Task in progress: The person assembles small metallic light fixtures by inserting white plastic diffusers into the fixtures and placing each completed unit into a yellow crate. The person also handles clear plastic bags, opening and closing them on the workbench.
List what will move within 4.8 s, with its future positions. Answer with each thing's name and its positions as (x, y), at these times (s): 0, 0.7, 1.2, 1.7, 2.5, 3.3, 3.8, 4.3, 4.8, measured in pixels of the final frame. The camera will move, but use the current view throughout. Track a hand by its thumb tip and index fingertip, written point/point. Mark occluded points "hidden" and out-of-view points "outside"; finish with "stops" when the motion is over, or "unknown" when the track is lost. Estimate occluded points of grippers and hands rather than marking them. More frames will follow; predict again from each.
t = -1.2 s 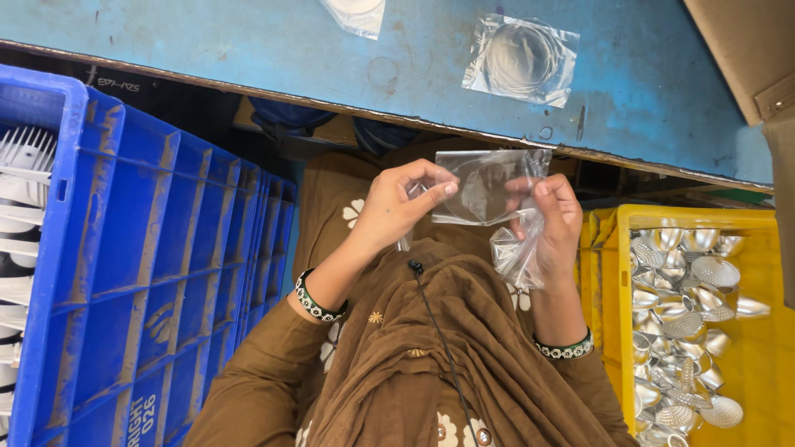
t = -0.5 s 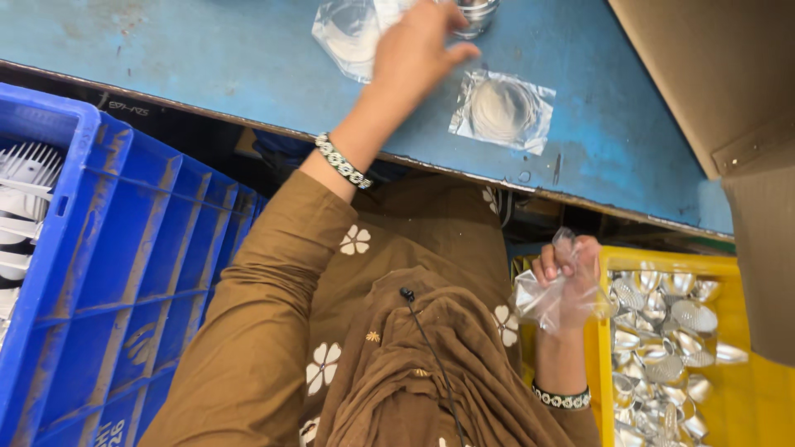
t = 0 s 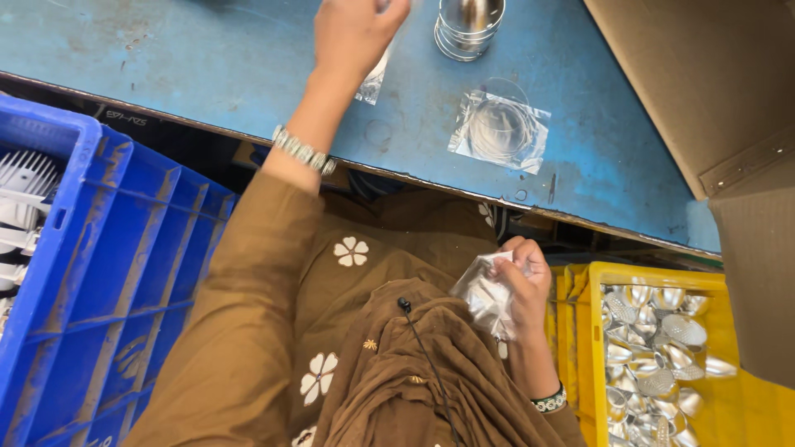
crumpled clear plastic bags: (489, 293) (450, 238) (456, 266) (481, 313) (479, 289) (482, 300) (483, 291) (540, 292) (546, 277)
small clear plastic bag: (371, 77) (371, 77) (371, 77) (384, 46) (487, 220) (487, 237) (490, 229) (584, 252) (572, 253)
white round diffuser disc: (368, 50) (368, 50) (368, 50) (382, 40) (469, 227) (469, 246) (460, 244) (522, 123) (534, 97)
left hand: (405, 1)/(390, 6) (438, 203)/(449, 171) (441, 184)/(451, 173) (369, 75)/(363, 17) (462, 228)/(455, 218) (437, 232)/(438, 233) (442, 242)/(445, 236) (486, 116)/(477, 122) (529, 169)/(532, 112)
right hand: (502, 258)/(517, 265) (441, 235)/(445, 205) (458, 257)/(454, 254) (488, 287)/(476, 292) (486, 238)/(479, 234) (504, 246)/(487, 246) (494, 244)/(482, 244) (593, 252)/(573, 249) (554, 264)/(572, 260)

